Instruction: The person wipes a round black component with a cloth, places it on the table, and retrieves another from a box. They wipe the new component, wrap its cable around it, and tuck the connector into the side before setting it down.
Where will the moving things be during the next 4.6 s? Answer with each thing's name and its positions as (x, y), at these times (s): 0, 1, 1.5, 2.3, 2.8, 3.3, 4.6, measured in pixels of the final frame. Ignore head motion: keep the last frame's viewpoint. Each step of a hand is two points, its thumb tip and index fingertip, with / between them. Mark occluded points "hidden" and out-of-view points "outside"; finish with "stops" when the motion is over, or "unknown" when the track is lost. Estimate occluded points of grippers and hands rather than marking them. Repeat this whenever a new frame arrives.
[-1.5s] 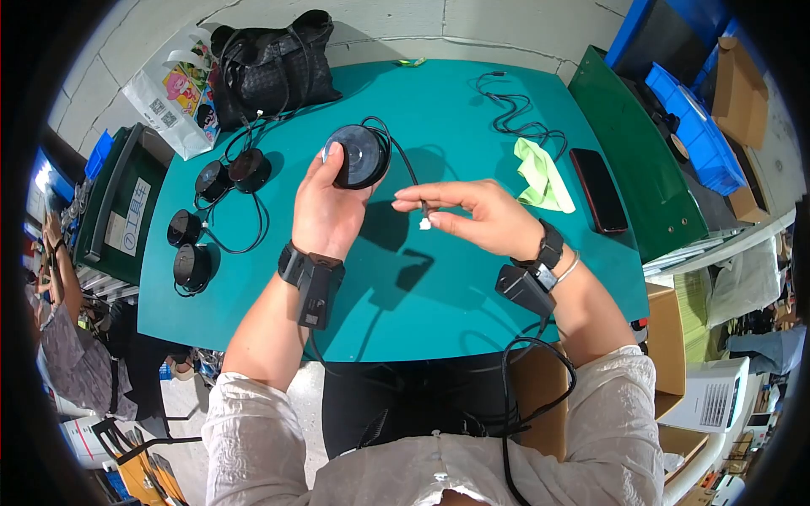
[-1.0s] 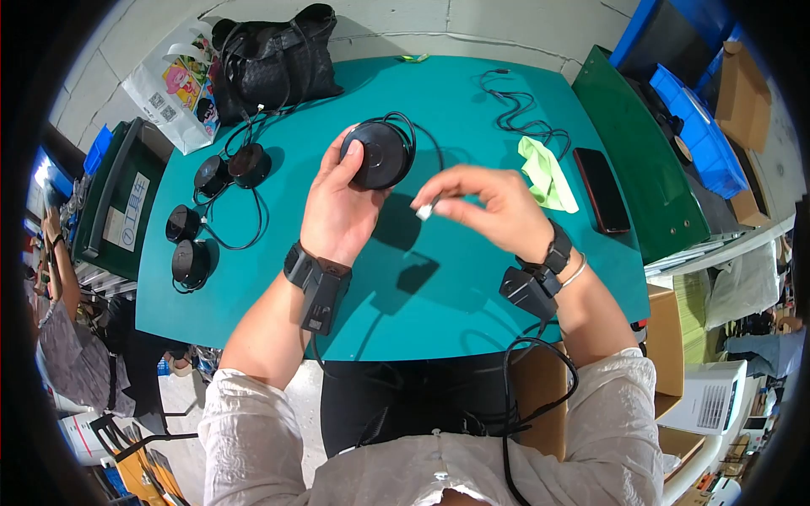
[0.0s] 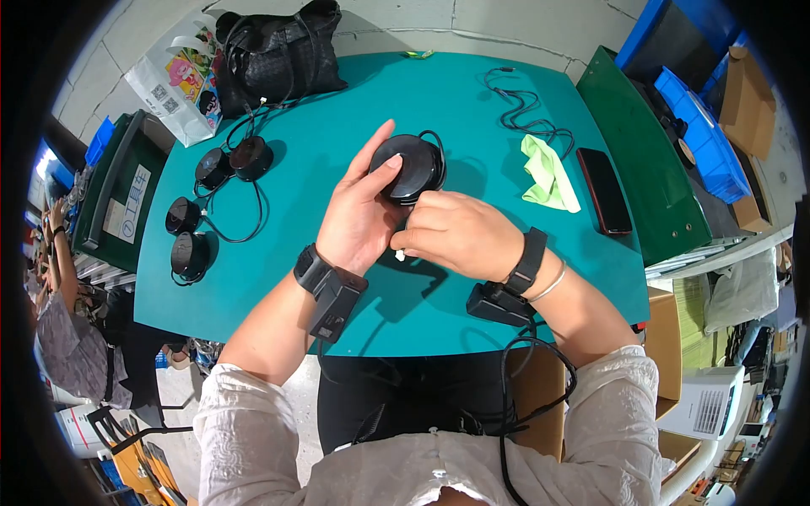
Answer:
round black component with cable: (408, 168) (417, 160) (416, 163) (391, 147) (376, 137) (388, 138) (377, 136)
left hand: (390, 156)/(388, 128) (418, 171)/(409, 119) (406, 158)/(404, 133) (357, 128)/(386, 127) (328, 118)/(387, 125) (331, 119)/(399, 126) (324, 119)/(378, 128)
right hand: (414, 252)/(403, 243) (437, 216)/(435, 204) (447, 195)/(451, 181) (449, 193)/(451, 181) (460, 173)/(466, 162) (470, 164)/(473, 158) (461, 180)/(470, 171)

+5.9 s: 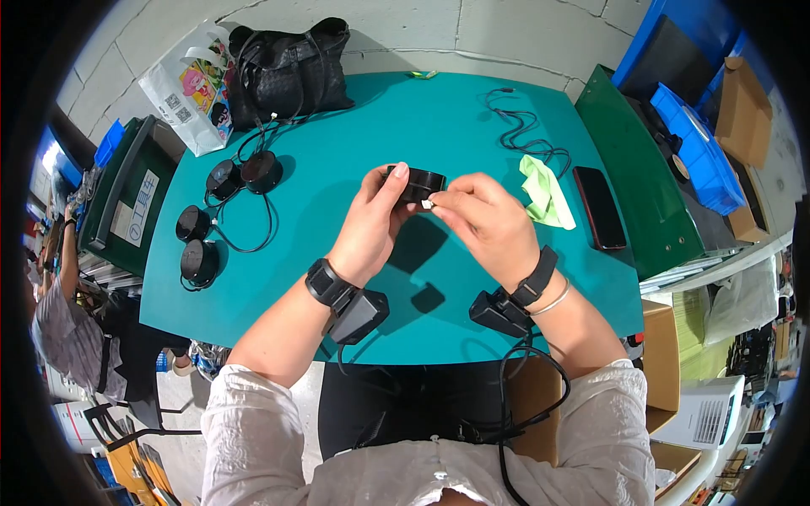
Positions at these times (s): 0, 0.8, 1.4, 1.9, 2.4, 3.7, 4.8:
round black component with cable: (418, 185) (416, 185) (417, 186) (422, 194) (425, 194) (422, 181) (438, 174)
left hand: (396, 165)/(413, 169) (427, 189)/(413, 168) (439, 204)/(409, 156) (436, 206)/(427, 168) (439, 205)/(423, 171) (389, 179)/(410, 174) (404, 175)/(411, 150)
right hand: (440, 213)/(444, 202) (445, 209)/(450, 196) (451, 210)/(456, 195) (459, 207)/(466, 195) (465, 205)/(467, 194) (450, 204)/(441, 206) (430, 236)/(422, 204)

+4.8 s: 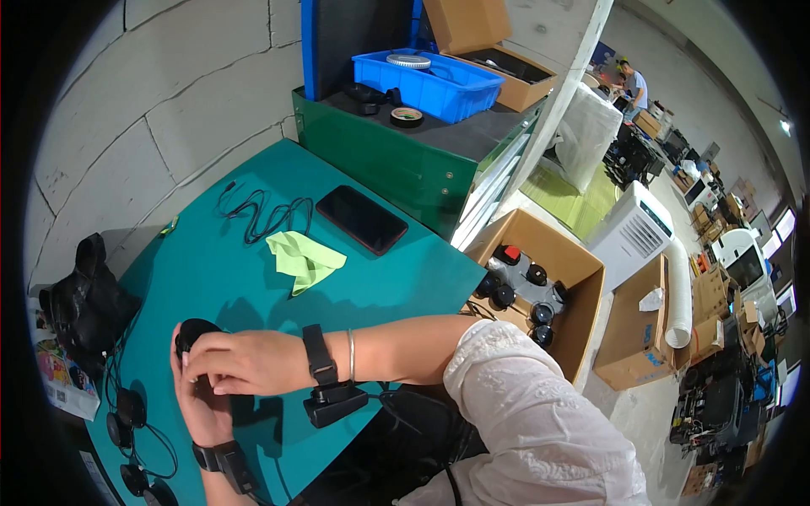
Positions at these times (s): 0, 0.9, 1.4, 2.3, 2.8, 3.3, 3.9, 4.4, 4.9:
round black component with cable: (197, 339) (191, 365) (202, 368) (208, 367) (213, 371) (218, 374) (212, 374) (207, 374) (197, 357)
light green cloth: (304, 261) (293, 260) (236, 306) (266, 285) (180, 390) (172, 364) (180, 388) (184, 362) (167, 412)
left hand: (184, 355)/(178, 327) (149, 364)/(180, 327) (159, 360)/(196, 330) (166, 359)/(206, 333) (163, 368)/(191, 336) (176, 357)/(210, 337) (165, 359)/(194, 333) (169, 357)/(199, 336) (163, 369)/(194, 344)
right hand: (222, 395)/(195, 381) (290, 258)/(302, 245) (227, 261)/(224, 281) (241, 238)/(265, 247) (240, 425)/(195, 407) (208, 363)/(187, 334) (250, 437)/(195, 409) (220, 392)/(185, 334) (247, 438)/(200, 412)

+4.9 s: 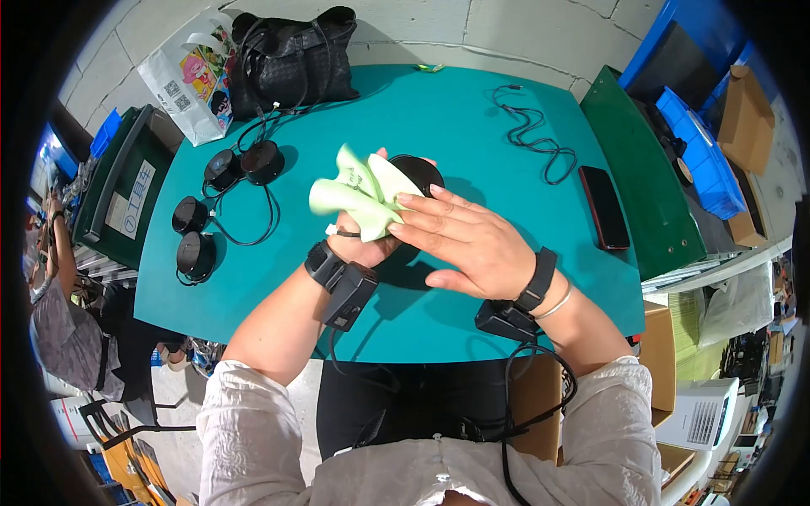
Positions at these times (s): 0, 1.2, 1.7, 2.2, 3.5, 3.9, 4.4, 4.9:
round black component with cable: (413, 180) (435, 232) (410, 197) (413, 197) (395, 187) (414, 208) (412, 199) (409, 189)
light green cloth: (363, 194) (486, 218) (461, 190) (493, 215) (424, 192) (440, 181) (420, 193) (443, 173)
left hand: (366, 159)/(419, 168) (420, 172)/(465, 213) (388, 152)/(440, 179) (387, 153)/(442, 169) (377, 149)/(425, 161) (397, 161)/(444, 174) (388, 161)/(435, 172) (386, 156)/(440, 165)
right hand: (421, 286)/(397, 224) (481, 172)/(475, 159) (483, 172)/(465, 180) (504, 160)/(495, 167) (417, 264)/(406, 215) (420, 254)/(431, 181) (414, 291)/(404, 217) (420, 258)/(439, 175)

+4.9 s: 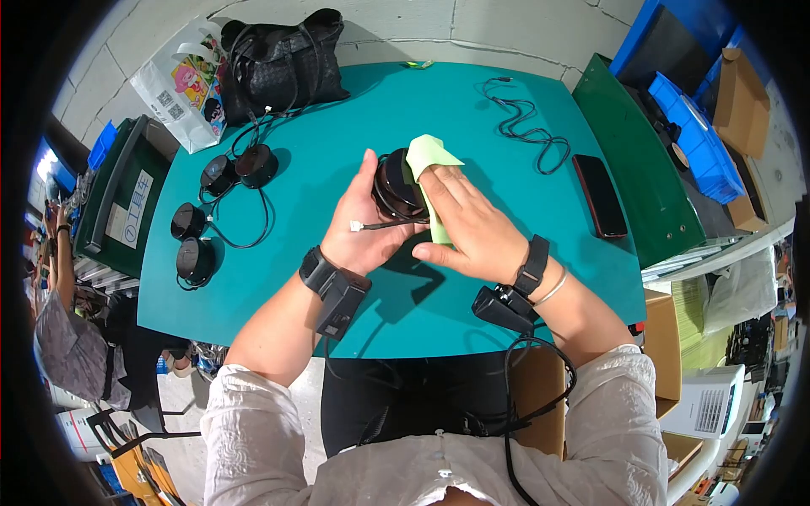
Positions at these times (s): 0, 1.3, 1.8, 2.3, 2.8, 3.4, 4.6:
round black component with cable: (399, 185) (413, 187) (387, 193) (414, 190) (239, 196) (233, 205) (231, 217)
light green cloth: (430, 167) (486, 158) (415, 184) (473, 178) (489, 160) (484, 165) (466, 179)
left hand: (374, 153)/(429, 159) (383, 150)/(443, 164) (376, 157)/(427, 163) (380, 145)/(442, 166) (205, 184)/(239, 174) (209, 186)/(232, 195) (455, 171)/(451, 169)
right hand: (411, 252)/(427, 169) (523, 133)/(494, 127) (421, 232)/(421, 216) (492, 145)/(469, 149) (521, 132)/(501, 128) (512, 135)/(492, 133) (488, 147)/(464, 148)

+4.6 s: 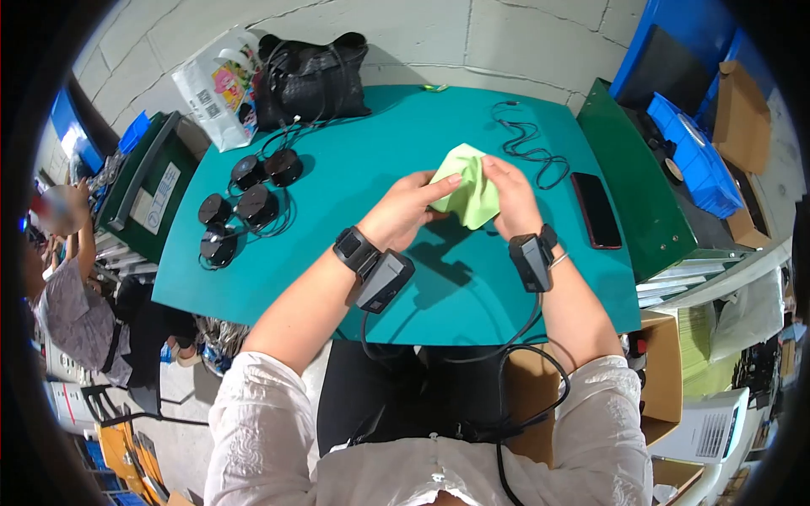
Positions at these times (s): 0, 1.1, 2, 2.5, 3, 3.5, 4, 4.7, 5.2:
light green cloth: (466, 186) (447, 199) (449, 201) (451, 201) (450, 200) (462, 201) (416, 279) (417, 282) (409, 287)
left hand: (454, 176)/(454, 178) (439, 183)/(441, 173) (435, 179)/(440, 177) unknown
right hand: (485, 159)/(465, 160) (462, 174)/(450, 173) (461, 177)/(449, 176) (461, 178)/(451, 177) (461, 178)/(450, 178) (458, 186)/(454, 176) (380, 255)/(388, 269) (385, 254)/(381, 265) (376, 263)/(378, 272)

